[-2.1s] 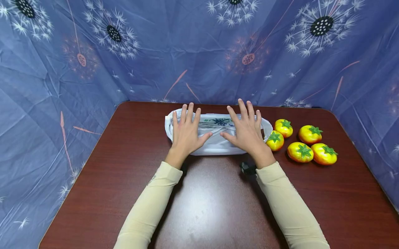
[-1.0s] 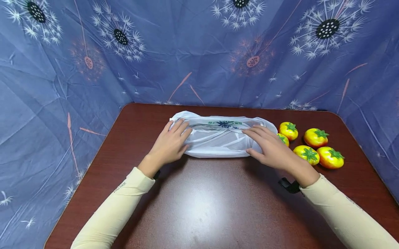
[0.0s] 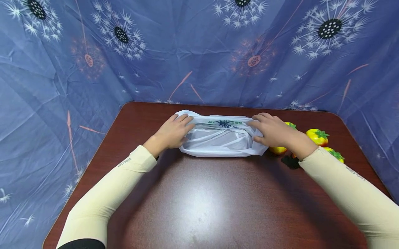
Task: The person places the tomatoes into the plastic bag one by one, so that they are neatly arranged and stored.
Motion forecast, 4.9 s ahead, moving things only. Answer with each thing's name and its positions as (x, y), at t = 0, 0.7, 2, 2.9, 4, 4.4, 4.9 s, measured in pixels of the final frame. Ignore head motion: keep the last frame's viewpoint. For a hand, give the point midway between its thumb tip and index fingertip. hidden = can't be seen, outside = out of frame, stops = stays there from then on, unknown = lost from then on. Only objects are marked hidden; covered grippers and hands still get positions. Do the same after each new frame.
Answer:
white plastic bag: (222, 136) (222, 136) (215, 142) (216, 143) (215, 146) stops
left hand: (193, 132) (194, 132) (196, 143) (198, 144) (195, 147) stops
right hand: (253, 132) (240, 130) (242, 147) (240, 146) (244, 151) stops

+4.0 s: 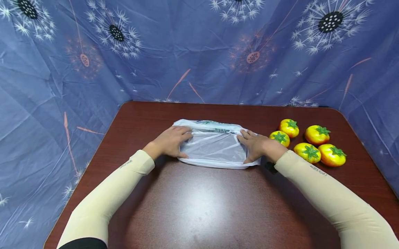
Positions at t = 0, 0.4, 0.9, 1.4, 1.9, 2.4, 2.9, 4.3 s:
right hand: (244, 149) (244, 151) (246, 151) (245, 151) (245, 150) (245, 148) (243, 138) (242, 144)

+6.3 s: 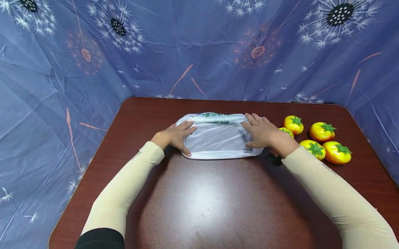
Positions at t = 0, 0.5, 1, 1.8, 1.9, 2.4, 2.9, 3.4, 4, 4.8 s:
right hand: (248, 134) (253, 135) (269, 121) (276, 123) (276, 125) (281, 128) (293, 131) (314, 135) (347, 140) (345, 150)

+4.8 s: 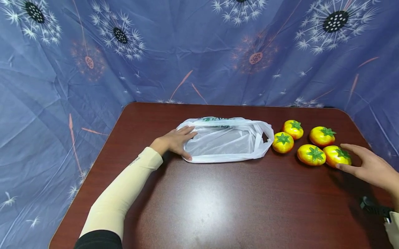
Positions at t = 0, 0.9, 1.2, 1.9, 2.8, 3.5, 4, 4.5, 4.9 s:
yellow-red tomato: (337, 157) (337, 157) (337, 157) (348, 154) (351, 139) (333, 129) (322, 121) (298, 118) (277, 120)
right hand: (344, 154) (340, 154) (340, 154) (353, 151) (351, 135) (334, 127) (323, 121) (298, 120) (276, 122)

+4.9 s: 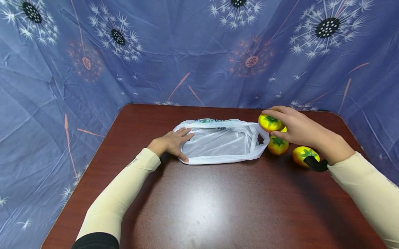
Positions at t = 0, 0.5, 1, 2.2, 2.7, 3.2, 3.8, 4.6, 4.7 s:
yellow-red tomato: (272, 122) (254, 123) (240, 127) (206, 132) (205, 130) stops
right hand: (271, 124) (255, 126) (240, 130) (205, 135) (204, 132) stops

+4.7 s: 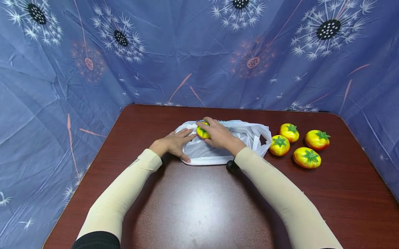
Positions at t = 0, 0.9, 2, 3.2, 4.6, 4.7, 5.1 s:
right hand: (203, 132) (230, 128) (275, 128) (279, 143) (277, 149) stops

